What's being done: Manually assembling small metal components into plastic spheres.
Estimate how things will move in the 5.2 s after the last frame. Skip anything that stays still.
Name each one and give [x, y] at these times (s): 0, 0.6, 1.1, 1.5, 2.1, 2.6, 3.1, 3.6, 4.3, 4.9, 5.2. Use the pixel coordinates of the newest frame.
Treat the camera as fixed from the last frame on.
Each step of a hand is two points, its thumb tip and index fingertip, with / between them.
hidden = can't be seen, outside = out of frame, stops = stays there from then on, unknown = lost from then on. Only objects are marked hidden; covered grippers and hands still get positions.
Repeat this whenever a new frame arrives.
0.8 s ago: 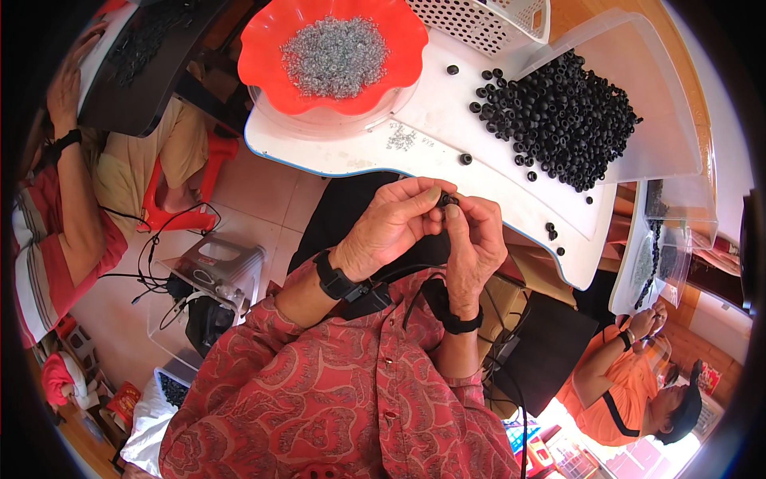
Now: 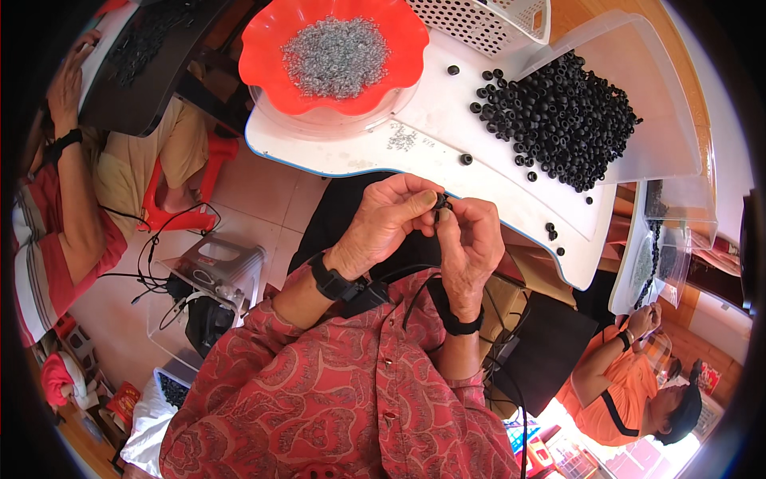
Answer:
black plastic sphere assembly: [442, 201] [430, 206] [426, 202] [422, 199] [425, 171] outside hidden hidden hidden hidden hidden
black plastic sphere shell: hidden hidden hidden hidden hidden hidden hidden hidden [458, 161] [407, 169] [399, 164]
left hand: [426, 194]/[438, 190] [428, 199]/[435, 189] [429, 207]/[433, 196] [412, 192]/[430, 189] [415, 154]/[434, 158] outside [463, 35]/[474, 44] [409, 158]/[411, 152] [425, 175]/[427, 164] [398, 167]/[408, 154] [384, 160]/[402, 147]
right hand: [447, 213]/[456, 206] [437, 214]/[442, 206] [434, 216]/[435, 208] [445, 215]/[446, 202] [446, 209]/[445, 198] [446, 210]/[446, 201] [492, 178]/[495, 168] [491, 144]/[497, 130] [460, 169]/[470, 165] [438, 172]/[440, 164] [430, 154]/[435, 148]

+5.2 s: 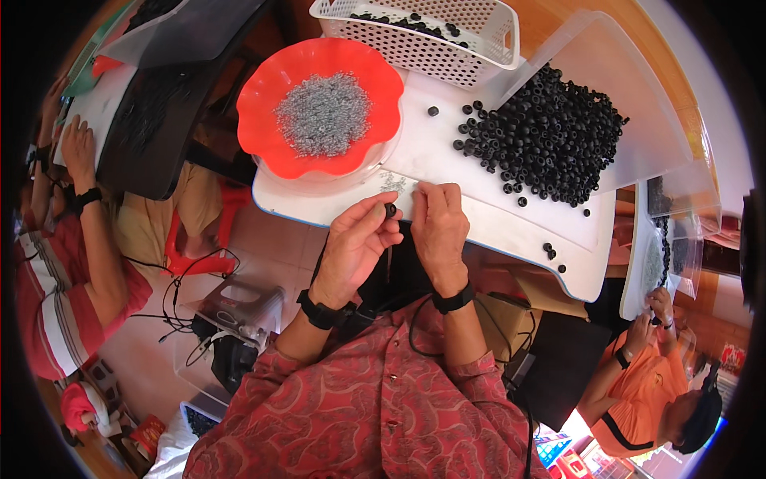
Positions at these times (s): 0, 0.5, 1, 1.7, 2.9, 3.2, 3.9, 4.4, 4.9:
black plastic sphere shell: [390, 210] [394, 213] [412, 228] [424, 232] [422, 230] [424, 229] [431, 229] stops
small metal spring: hidden [411, 221] [414, 230] hidden [423, 230] [425, 229] [432, 229] [437, 232] hidden
black plastic plunger cap: hidden hidden hidden hidden hidden [466, 199] [448, 221] [449, 227] [446, 227]
left hand: [376, 208]/[392, 194] [381, 211]/[397, 196] [401, 224]/[414, 213] [416, 226]/[433, 221] [412, 225]/[429, 221] [415, 223]/[433, 216] [419, 223]/[438, 217] stops
right hand: [420, 195]/[424, 189] [420, 217]/[422, 212] [419, 234]/[427, 224] [434, 229]/[438, 219] [480, 188]/[485, 180] [470, 205]/[473, 199] [450, 226]/[448, 215] [448, 231]/[450, 224] [451, 233]/[448, 214]

